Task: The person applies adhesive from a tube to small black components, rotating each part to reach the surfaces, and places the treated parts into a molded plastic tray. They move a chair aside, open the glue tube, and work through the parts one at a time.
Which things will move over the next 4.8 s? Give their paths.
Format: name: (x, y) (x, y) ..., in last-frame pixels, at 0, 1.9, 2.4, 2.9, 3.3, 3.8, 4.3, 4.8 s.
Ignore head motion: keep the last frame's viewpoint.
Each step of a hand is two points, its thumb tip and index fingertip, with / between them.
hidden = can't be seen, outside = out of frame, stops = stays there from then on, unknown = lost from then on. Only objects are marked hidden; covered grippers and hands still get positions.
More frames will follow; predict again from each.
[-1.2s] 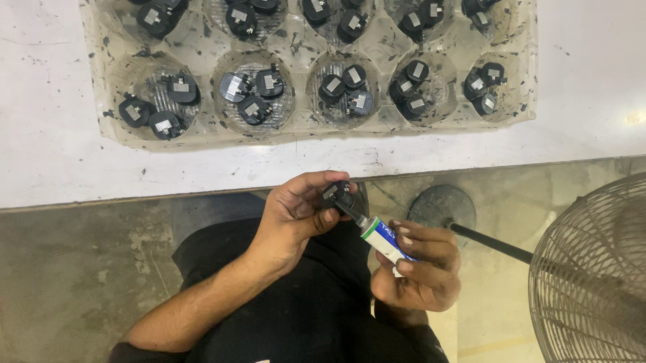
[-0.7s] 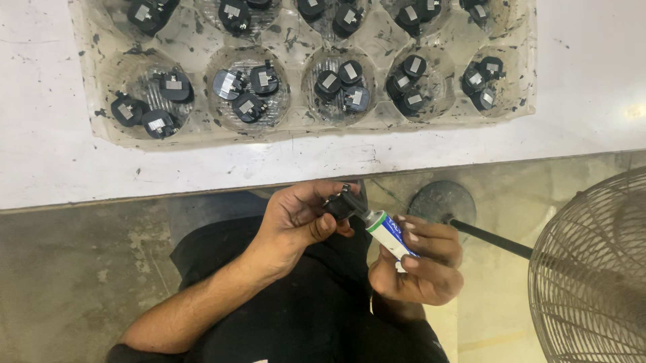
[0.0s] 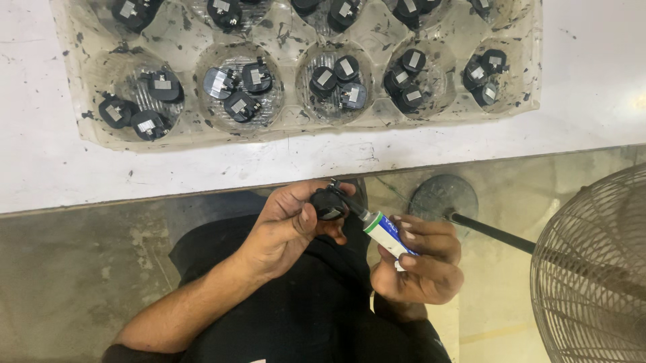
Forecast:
white and blue adhesive tube: (387, 237) (506, 196) (521, 180) (503, 202) (493, 208) (478, 228) (387, 233) (371, 251)
small black component: (407, 8) (407, 8) (407, 8) (407, 8) (405, 13) (403, 20) (314, 187) (311, 198)
right hand: (385, 243)/(413, 253) (523, 198)/(531, 202) (547, 187)/(555, 187) (525, 223)/(534, 212) (501, 222)/(527, 226) (489, 237)/(501, 239) (383, 243)/(414, 246) (366, 257)/(397, 269)

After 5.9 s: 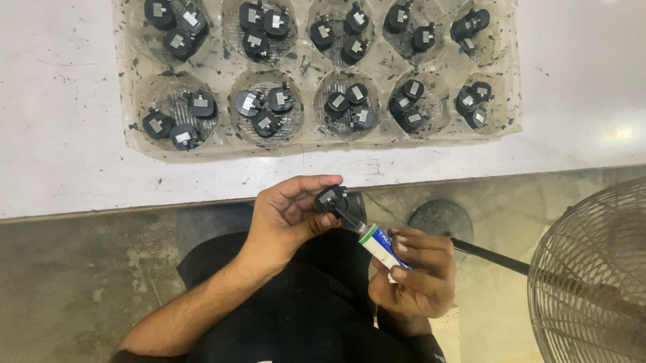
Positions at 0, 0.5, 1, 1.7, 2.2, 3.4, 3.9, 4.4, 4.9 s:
white and blue adhesive tube: (381, 248) (387, 242) (387, 241) (431, 244) (422, 244) (406, 237) (395, 252) (394, 258) (386, 255)
small black component: (331, 200) (343, 212) (336, 212) (394, 52) hidden (404, 47) stops
small black component: (337, 103) (337, 103) (337, 103) (337, 103) (337, 103) (334, 122) (329, 204) (334, 207) (336, 207)
left hand: (334, 220)/(338, 182) (335, 228)/(344, 199) (324, 220)/(341, 199) (394, 72)/(384, 42) (401, 65)/(377, 33) (331, 136)/(319, 114) (338, 222)/(327, 183) (334, 221)/(335, 188) (329, 225)/(337, 188)
right hand: (379, 256)/(397, 262) (387, 249)/(412, 260) (380, 256)/(408, 258) (432, 252)/(455, 261) (422, 250)/(445, 259) (409, 246)/(433, 244) (397, 261)/(428, 260) (395, 264)/(424, 274) (375, 271)/(405, 274)

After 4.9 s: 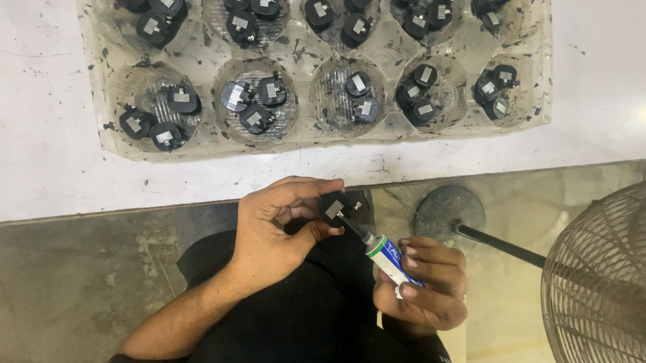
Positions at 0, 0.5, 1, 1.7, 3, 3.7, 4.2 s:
white and blue adhesive tube: (390, 260) (389, 260) (391, 259) (398, 251) (413, 249) (441, 273) (408, 252)
small black component: (336, 208) (335, 206) (339, 204) (347, 217) (324, 96) stops
small black component: (365, 109) (365, 109) (365, 109) (365, 109) (365, 109) (377, 114) (316, 199)
left hand: (329, 226)/(337, 187) (333, 225)/(333, 189) (338, 225)/(340, 186) (341, 235)/(349, 202) (320, 111)/(307, 87) (361, 132)/(374, 96) (334, 209)/(323, 179)
right hand: (377, 278)/(410, 283) (381, 274)/(408, 284) (379, 282)/(410, 283) (397, 256)/(426, 273) (413, 255)/(441, 264) (442, 283)/(446, 287) (404, 262)/(438, 262)

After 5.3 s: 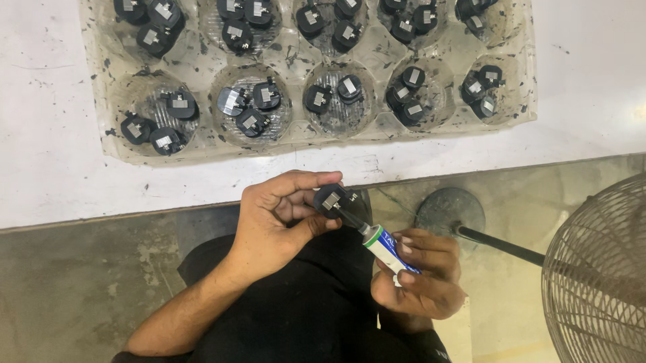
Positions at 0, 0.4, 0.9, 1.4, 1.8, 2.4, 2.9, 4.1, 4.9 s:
white and blue adhesive tube: (386, 250) (387, 252) (390, 251) (398, 246) (397, 244) (430, 261) (420, 256) (411, 241) (383, 260)
small black component: (330, 201) (330, 199) (337, 201) (352, 215) (347, 213) (327, 185) (349, 122) stops
small black component: (349, 87) (349, 87) (349, 87) (349, 87) (349, 87) (349, 87) hidden (318, 167) (324, 216)
left hand: (330, 219)/(336, 177) (332, 220)/(338, 176) (343, 222)/(345, 182) (344, 233)/(355, 201) (340, 229)/(356, 201) (331, 194)/(326, 158) (333, 134)/(353, 109) (316, 180)/(300, 148) (320, 230)/(322, 194)
right hand: (378, 270)/(409, 269) (375, 283)/(410, 270) (384, 263)/(418, 267) (401, 251)/(428, 266) (394, 265)/(428, 263) (433, 266)/(460, 280) (425, 265)/(453, 275) (409, 250)/(441, 253) (384, 264)/(412, 276)

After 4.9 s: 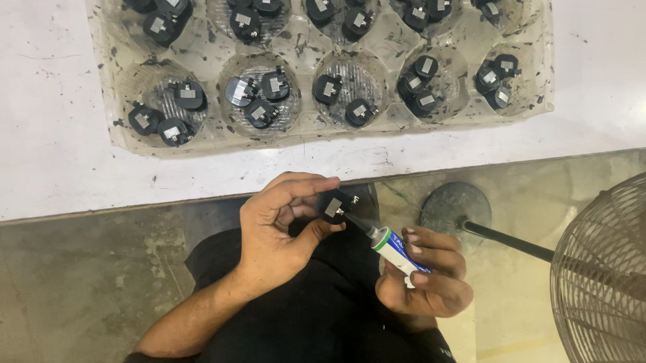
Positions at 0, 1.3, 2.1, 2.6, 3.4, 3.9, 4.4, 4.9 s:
white and blue adhesive tube: (395, 252) (395, 247) (396, 239) (407, 240) (430, 244) (424, 237) (442, 249) (430, 248)
small black component: (335, 207) (338, 201) (344, 209) (331, 206) (356, 84) stops
small black component: (426, 67) (426, 67) (426, 67) (426, 67) (426, 67) (426, 67) (391, 129) (354, 195)
left hand: (330, 222)/(333, 185) (344, 224)/(341, 182) (337, 226)/(350, 197) (330, 219)/(334, 184) (359, 97)/(334, 79) (416, 65)/(407, 40) (434, 75)/(446, 38) (358, 210)/(353, 163)
right hand: (396, 256)/(425, 268) (395, 252)/(419, 261) (395, 242)/(423, 252) (409, 245)/(440, 255) (426, 246)/(458, 259) (420, 239)/(448, 250) (439, 256)/(441, 265) (428, 255)/(461, 258)

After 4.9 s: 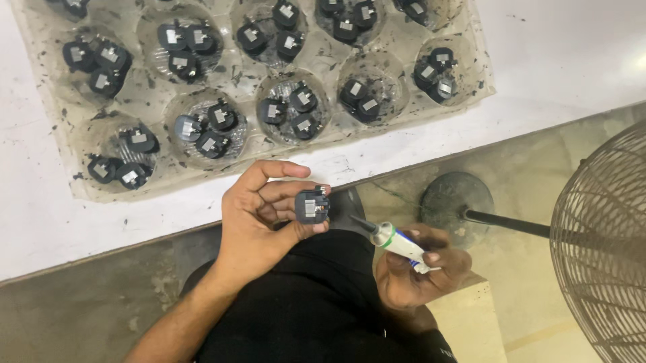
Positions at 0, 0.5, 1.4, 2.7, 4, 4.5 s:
white and blue adhesive tube: (399, 245) (373, 254) (367, 256) (371, 248) (405, 241) (401, 233)
small black component: (312, 206) (307, 217) (305, 214) (315, 225) (385, 87) (384, 90)
left hand: (319, 219)/(304, 176) (314, 232)/(307, 196) (311, 233)/(309, 192) (309, 242)/(322, 212) (392, 102)/(371, 75) (341, 101)/(342, 76)
right hand: (398, 252)/(430, 250) (371, 259)/(403, 265) (360, 288)/(393, 271) (371, 250)/(402, 261) (403, 244)/(431, 250) (401, 236)/(427, 241)

